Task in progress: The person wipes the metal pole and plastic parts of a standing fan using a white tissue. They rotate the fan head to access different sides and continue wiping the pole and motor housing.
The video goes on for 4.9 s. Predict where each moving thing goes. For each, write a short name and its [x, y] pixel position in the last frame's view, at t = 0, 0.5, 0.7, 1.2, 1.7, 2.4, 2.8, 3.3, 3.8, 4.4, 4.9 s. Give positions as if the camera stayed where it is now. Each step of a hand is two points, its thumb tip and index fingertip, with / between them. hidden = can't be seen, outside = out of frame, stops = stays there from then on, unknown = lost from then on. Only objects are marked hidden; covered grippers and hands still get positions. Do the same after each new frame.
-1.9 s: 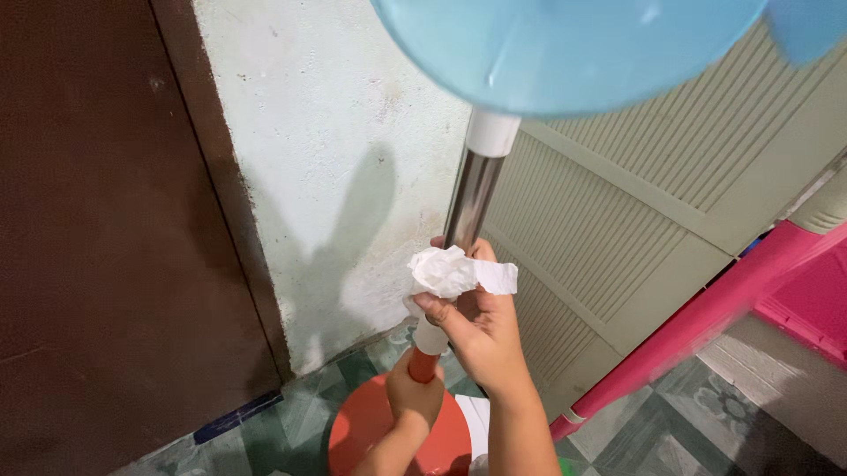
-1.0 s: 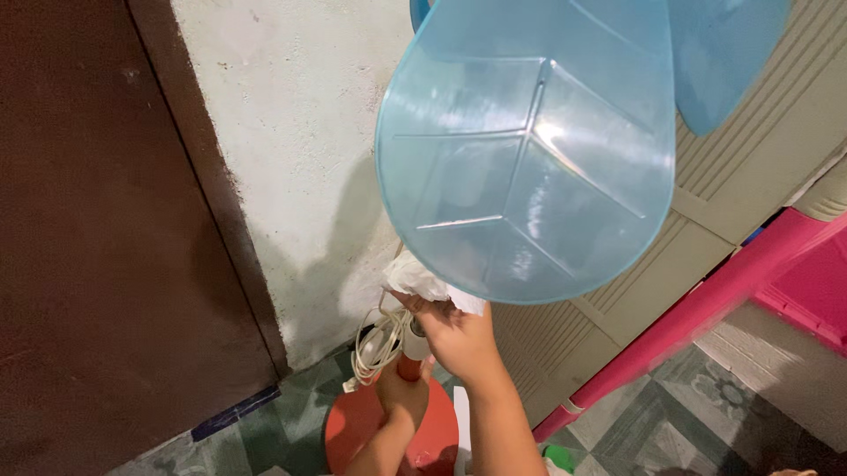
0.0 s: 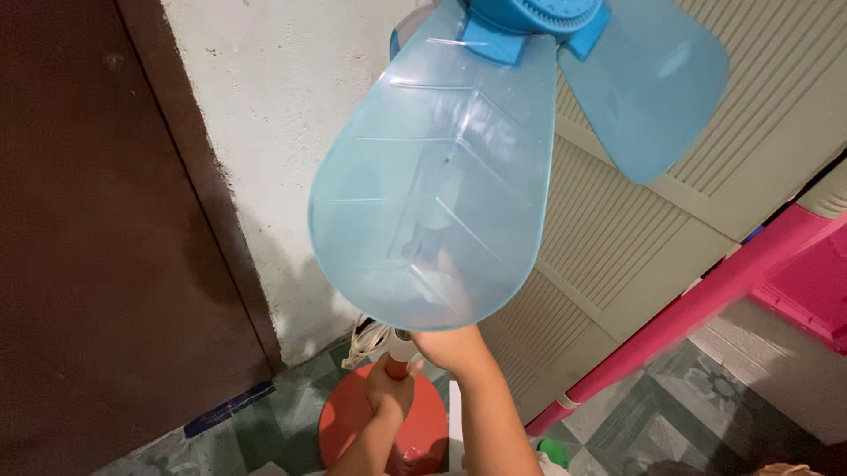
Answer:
standing fan with blue blades: [443, 205] [436, 209] [440, 212] [440, 214] [445, 208] [461, 206] [457, 207] [461, 203] [456, 209] [462, 213] [457, 209]
white tissue: [421, 284] [376, 282] [393, 282] hidden hidden [477, 251] [469, 253] [476, 233] [469, 254] [479, 246] [469, 255]
left hand: [417, 366]/[403, 360] [402, 370]/[391, 367] [407, 388]/[388, 375] [373, 337]/[369, 330] [413, 326]/[410, 300] [434, 338]/[419, 316] [436, 341]/[415, 317] stops
right hand: [404, 307]/[405, 269] [377, 304]/[382, 292] [393, 308]/[393, 290] [412, 309]/[416, 290] [479, 277]/[487, 256] [485, 247]/[473, 266] [475, 246]/[466, 264] [486, 217]/[480, 230] [481, 241]/[466, 255] [488, 235]/[480, 257] [481, 245]/[471, 264]

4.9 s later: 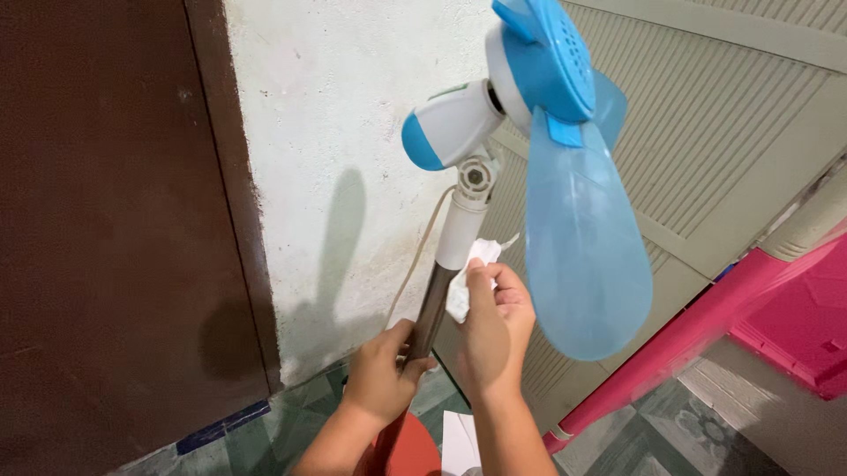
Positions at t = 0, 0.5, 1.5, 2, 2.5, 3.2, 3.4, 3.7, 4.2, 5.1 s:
white tissue: [470, 274] [473, 272] [469, 271] [466, 275] [470, 271] [480, 269] [462, 277] [449, 300] [448, 313] [457, 283]
left hand: [434, 359]/[418, 338] [437, 358]/[416, 340] [436, 359]/[420, 332] [432, 359]/[416, 332] [434, 361]/[418, 341] [436, 360]/[418, 340] [429, 355]/[416, 337] [421, 355]/[414, 337] [415, 354]/[413, 336] [422, 354]/[412, 339]
right hand: [480, 265]/[471, 281] [484, 262]/[471, 276] [481, 264]/[472, 277] [472, 267]/[464, 284] [477, 263]/[467, 282] [486, 258]/[475, 277] [466, 272]/[455, 289] [449, 302]/[439, 316] [449, 314]/[440, 327] [455, 289]/[447, 303]

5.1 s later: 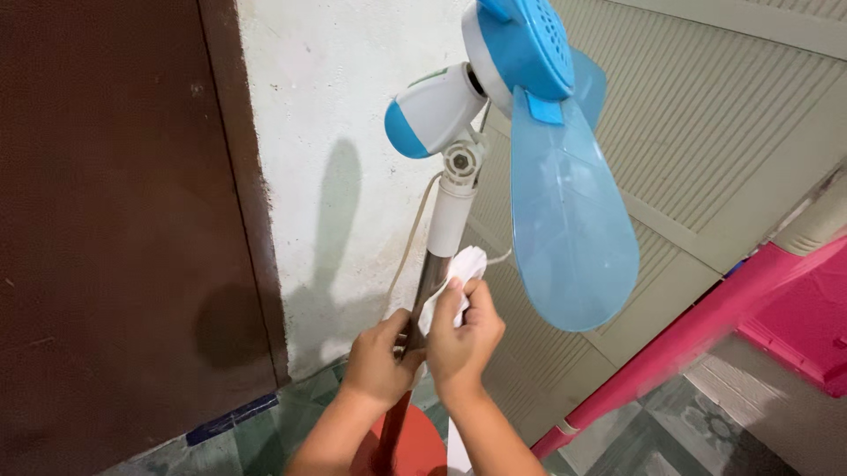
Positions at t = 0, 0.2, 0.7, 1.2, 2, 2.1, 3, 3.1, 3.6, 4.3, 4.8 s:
standing fan with blue blades: [450, 223] [450, 220] [452, 218] [448, 228] [446, 242] [446, 242] [440, 227] [434, 227] [443, 233] [437, 235] [432, 226]
white tissue: [457, 278] [451, 302] [446, 309] [438, 330] [465, 277] [464, 271] [429, 328] [429, 328] [447, 292] [444, 287] [427, 328]
left hand: [422, 349]/[412, 334] [412, 347]/[411, 327] [411, 343]/[413, 328] [412, 354]/[419, 342] [402, 357]/[416, 340] [404, 353]/[414, 340] [406, 350]/[405, 338] [406, 352]/[402, 341] [402, 353]/[419, 327] [392, 353]/[413, 331] [407, 354]/[408, 340]
right hand: [454, 283]/[447, 297] [446, 304]/[442, 320] [444, 312]/[438, 329] [448, 310]/[445, 309] [466, 279]/[452, 288] [462, 282]/[453, 277] [429, 330]/[423, 339] [430, 330]/[420, 336] [448, 292]/[444, 312] [443, 292]/[438, 305] [429, 329]/[429, 341]

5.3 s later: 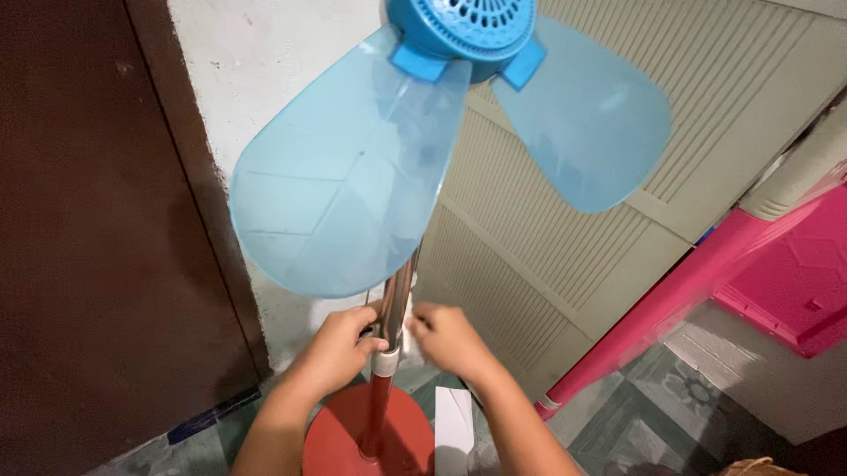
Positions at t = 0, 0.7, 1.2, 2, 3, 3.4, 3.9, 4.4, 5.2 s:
white tissue: [408, 321] [439, 316] [428, 319] [436, 306] [434, 298] [428, 296] [433, 305] stops
left hand: [383, 343]/[380, 327] [407, 349]/[401, 344] [427, 342]/[417, 331] [426, 336]/[414, 337] [430, 327]/[424, 306] [418, 332]/[415, 308] [422, 337]/[421, 316] [405, 332]/[401, 306] [432, 330]/[424, 310]
right hand: [411, 321]/[417, 325] [447, 326]/[436, 297] [441, 345]/[424, 321] [451, 318]/[446, 287] [435, 324]/[445, 296] [435, 314]/[431, 303] [448, 316]/[451, 306] [479, 295]/[469, 283] [453, 324]/[455, 309]

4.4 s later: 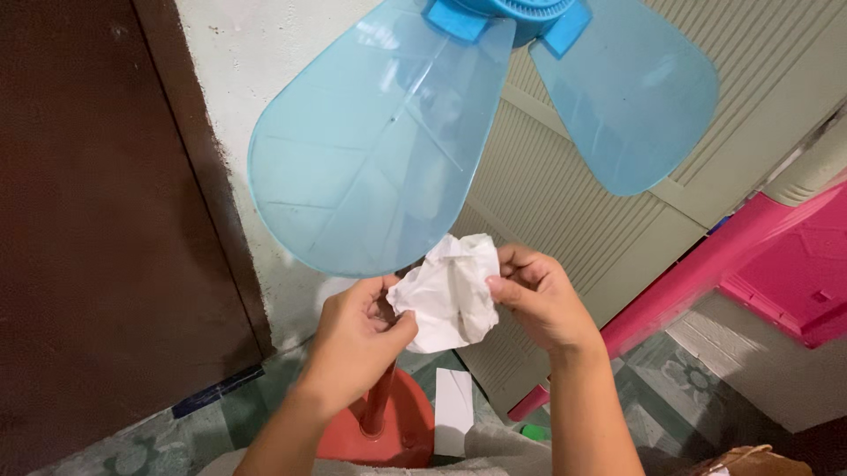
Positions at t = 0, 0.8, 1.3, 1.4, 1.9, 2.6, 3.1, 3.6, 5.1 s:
standing fan with blue blades: [421, 194] [421, 194] [421, 194] [421, 194] [421, 194] [421, 194] [421, 194] [432, 210] [423, 217]
white tissue: [446, 294] [443, 294] [447, 295] [447, 291] [455, 288] [443, 296] [508, 230] [470, 239] [463, 243]
left hand: [414, 317]/[410, 290] [445, 316]/[436, 295] [422, 311]/[406, 281] [425, 317]/[419, 294] [444, 320]/[436, 288] [428, 314]/[430, 301] [396, 283]/[380, 262] [412, 296]/[410, 282] [401, 295]/[397, 282]
right hand: [492, 281]/[481, 268] [464, 310]/[467, 294] [476, 299]/[472, 285] [474, 294]/[472, 283] [488, 292]/[476, 269] [455, 307]/[452, 249] [514, 244]/[524, 240] [461, 260]/[455, 243] [453, 273]/[441, 254]

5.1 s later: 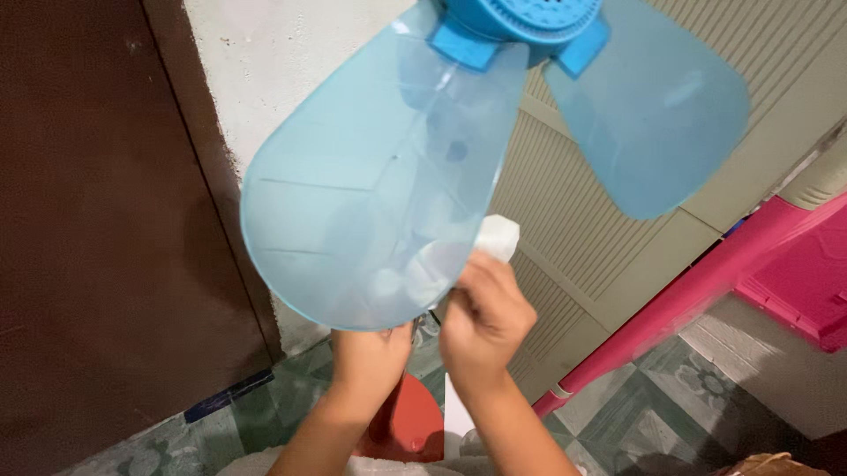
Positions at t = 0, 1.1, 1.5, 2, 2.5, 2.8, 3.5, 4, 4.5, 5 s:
standing fan with blue blades: [430, 225] [422, 193] [417, 190] [432, 212] [435, 221] [424, 201] [418, 184] [402, 177] [431, 195] [434, 204]
white tissue: [470, 251] [429, 309] [422, 326] [457, 271] [469, 258] [438, 280] [426, 322] [416, 321] [446, 278] [463, 246]
left hand: [408, 303]/[404, 289] [413, 287]/[392, 252] [409, 287]/[386, 251] [410, 298]/[408, 284] [394, 312]/[396, 296] [380, 312]/[393, 269] [416, 291]/[389, 277] [399, 282]/[399, 265] [384, 277]/[408, 271] [409, 297]/[415, 273]
right hand: [460, 281]/[448, 262] [428, 311]/[423, 307] [434, 331]/[416, 327] [453, 282]/[448, 270] [463, 280]/[459, 263] [442, 308]/[425, 285] [434, 346]/[413, 335] [426, 342]/[404, 332] [450, 302]/[433, 282] [452, 281]/[437, 256]

